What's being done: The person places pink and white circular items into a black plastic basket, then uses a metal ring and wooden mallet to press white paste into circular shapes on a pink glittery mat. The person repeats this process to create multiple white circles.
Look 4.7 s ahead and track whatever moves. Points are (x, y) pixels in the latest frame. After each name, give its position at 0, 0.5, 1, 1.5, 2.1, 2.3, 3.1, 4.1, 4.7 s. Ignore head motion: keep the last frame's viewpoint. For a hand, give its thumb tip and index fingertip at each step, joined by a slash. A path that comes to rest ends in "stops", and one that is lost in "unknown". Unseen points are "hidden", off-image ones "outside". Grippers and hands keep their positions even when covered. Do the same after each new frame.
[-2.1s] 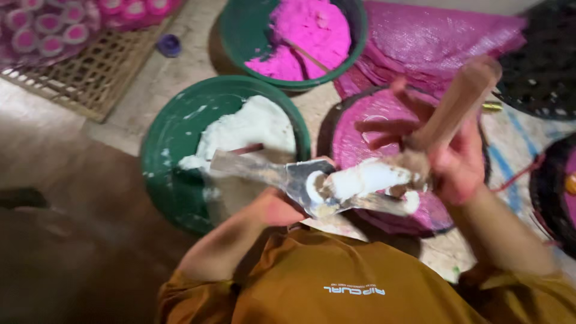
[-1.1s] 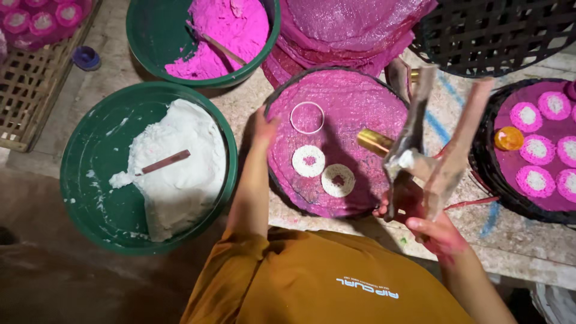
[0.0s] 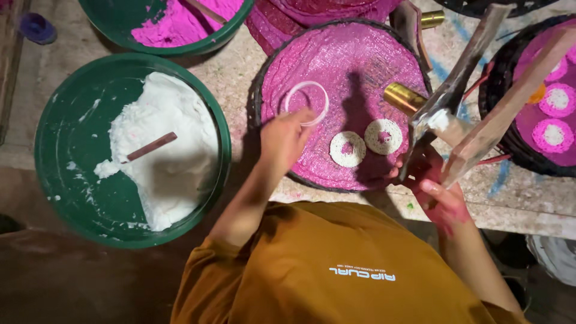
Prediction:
wooden dough press with brass nozzle: (445, 126) (415, 124) (349, 130) (313, 117) (318, 104) (311, 112) (426, 108) (425, 106) (422, 117)
thin white ring mold: (307, 103) (314, 134) (305, 137) (305, 137) (305, 137) (305, 137) (312, 127) (315, 104) (316, 117)
round black tray with pink mat: (342, 106) (342, 106) (342, 106) (342, 106) (342, 106) (342, 106) (342, 106) (350, 93) (354, 90)
left hand: (311, 129)/(311, 122) (322, 151)/(314, 130) (263, 95)/(278, 73) (219, 88)/(235, 84) (238, 65)/(247, 68) (226, 70)/(238, 75) (317, 152)/(301, 93) (277, 138)/(269, 111) (313, 139)/(313, 131)
right hand: (424, 186)/(409, 151) (416, 182)/(391, 156) (393, 126)/(381, 162) (342, 117)/(353, 154) (344, 113)/(355, 130) (334, 121)/(337, 135) (481, 132)/(424, 133) (468, 138)/(410, 132) (468, 146)/(409, 143)

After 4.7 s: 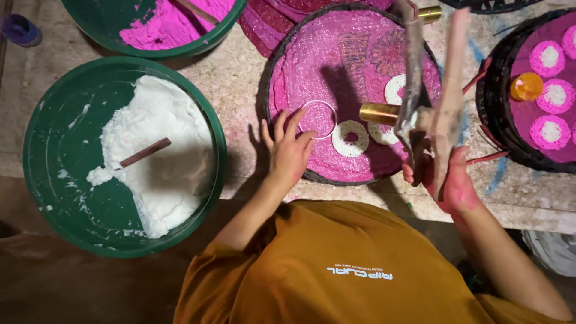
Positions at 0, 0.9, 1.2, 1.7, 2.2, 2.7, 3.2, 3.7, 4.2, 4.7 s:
wooden dough press with brass nozzle: (425, 119) (331, 107) (339, 93) (345, 110) (437, 109) (448, 114) (445, 111) (444, 115) (443, 115) (390, 102)
thin white ring mold: (317, 120) (316, 125) (316, 125) (316, 125) (319, 120) (318, 120) (317, 114) (316, 115) (315, 115) (302, 83)
left hand: (314, 142)/(314, 135) (250, 69)/(271, 81) (257, 51)/(277, 66) (265, 64)/(290, 70) (326, 142)/(316, 89) (328, 135)/(320, 94) (321, 116)/(329, 98) (325, 103)/(325, 100) (318, 139)/(311, 87) (342, 134)/(347, 66)
right hand: (472, 149)/(412, 145) (359, 111)/(365, 139) (358, 100)/(369, 97) (377, 112)/(382, 132) (475, 128)/(425, 139) (482, 138)/(429, 142) (478, 138)/(427, 145) (474, 141)/(426, 144) (473, 143)/(428, 148) (410, 166)/(403, 152)

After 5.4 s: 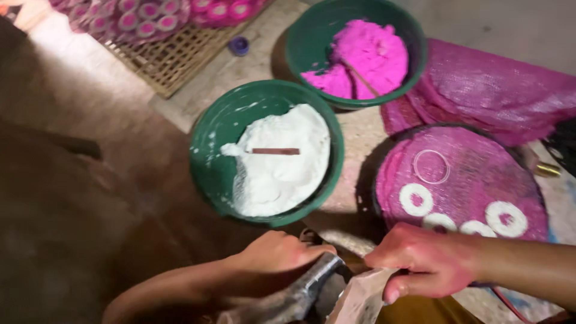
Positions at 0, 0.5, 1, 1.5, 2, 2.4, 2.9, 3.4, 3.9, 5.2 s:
wooden dough press with brass nozzle: (333, 295) (237, 184) (201, 162) (202, 162) (258, 162) (281, 159) (281, 157) (252, 132) (233, 121) (421, 219)
wooden-handled dough knife: (270, 151) (287, 139) (304, 128) (261, 172) (296, 151) (301, 166) (295, 162) (294, 165) (289, 164) (270, 152)
left hand: (309, 276)/(330, 257) (241, 217)/(255, 204) (221, 169)/(196, 153) (221, 163)/(197, 150) (269, 170)/(256, 141) (294, 165)/(291, 142) (293, 169)/(290, 132) (270, 136)/(258, 117) (255, 128)/(217, 102) (393, 236)/(417, 229)
right hand: (387, 303)/(389, 286) (313, 117)/(297, 110) (268, 135)/(271, 143) (281, 168)/(277, 173) (321, 151)/(307, 149) (324, 177)/(316, 169) (318, 169)/(315, 164) (312, 180)/(300, 158) (308, 177)/(299, 161) (441, 255)/(479, 195)

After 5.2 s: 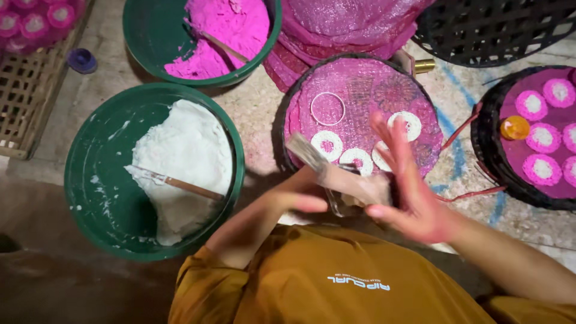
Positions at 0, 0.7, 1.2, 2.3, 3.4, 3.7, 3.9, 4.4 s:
wooden dough press with brass nozzle: (347, 180) (442, 153) (429, 146) (384, 153) (333, 131) (340, 118) (327, 120) (377, 121)
thin white ring mold: (328, 109) (328, 109) (321, 131) (320, 141) stops
left hand: (334, 203)/(353, 185) (291, 121)/(284, 109) (318, 155)/(318, 135) (324, 127)/(312, 96) (272, 99)/(281, 100) (276, 81)/(287, 84) (262, 81)/(274, 84) (314, 102)/(318, 91)
right hand: (370, 211)/(377, 143) (439, 211)/(416, 187) (422, 201)/(407, 174) (419, 194)/(384, 187) (361, 136)/(371, 169) (363, 130)/(375, 146) (351, 132)/(352, 137) (415, 130)/(413, 145)

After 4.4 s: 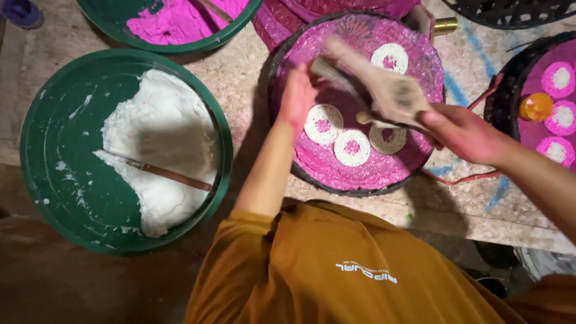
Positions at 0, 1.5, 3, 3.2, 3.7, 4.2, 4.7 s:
wooden dough press with brass nozzle: (385, 99) (470, 112) (447, 127) (368, 117) (319, 94) (328, 86) (326, 98)
thin white ring mold: (323, 124) (319, 93) (316, 113) (311, 117) stops
left hand: (314, 77)/(318, 62) (306, 81)/(299, 71) (314, 136)/(315, 126) (284, 78)/(319, 59) (221, 49)/(251, 62) (238, 39)/(262, 58) (249, 55)/(268, 70)
right hand: (429, 113)/(423, 126) (509, 155)/(449, 144) (480, 159)/(432, 154) (415, 138)/(395, 166) (351, 102)/(354, 119) (354, 95)/(360, 95) (357, 102)/(358, 111)

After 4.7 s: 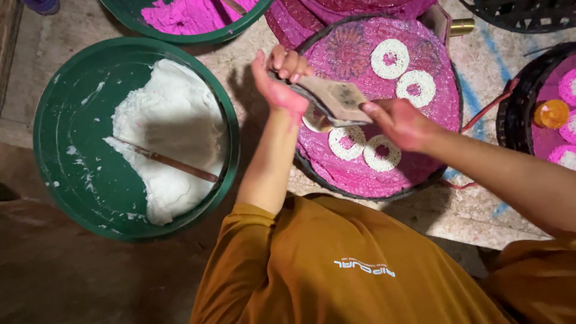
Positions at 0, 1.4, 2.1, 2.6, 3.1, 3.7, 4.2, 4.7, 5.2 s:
wooden dough press with brass nozzle: (335, 99) (411, 160) (293, 309) (157, 230) (116, 192) (114, 204) (103, 200) (196, 149) (199, 158)
wooden-handled dough knife: (167, 160) (167, 160) (167, 160) (187, 144) (201, 132) (210, 157) (261, 184) (215, 142) (208, 155)
left hand: (260, 53)/(278, 69) (379, 173)/(410, 138) (275, 298)/(275, 275) (156, 266)/(188, 218) (147, 190)/(108, 190) (141, 195)/(95, 197) (129, 192)/(78, 191) (219, 155)/(181, 125) (218, 163)/(192, 129)
right hand: (366, 104)/(366, 113) (442, 211)/(441, 179) (350, 321)/(355, 280) (212, 138)/(200, 130) (209, 145)/(209, 129) (224, 154)/(211, 156) (295, 173)/(255, 180) (235, 141)/(229, 135) (236, 163)/(216, 155)

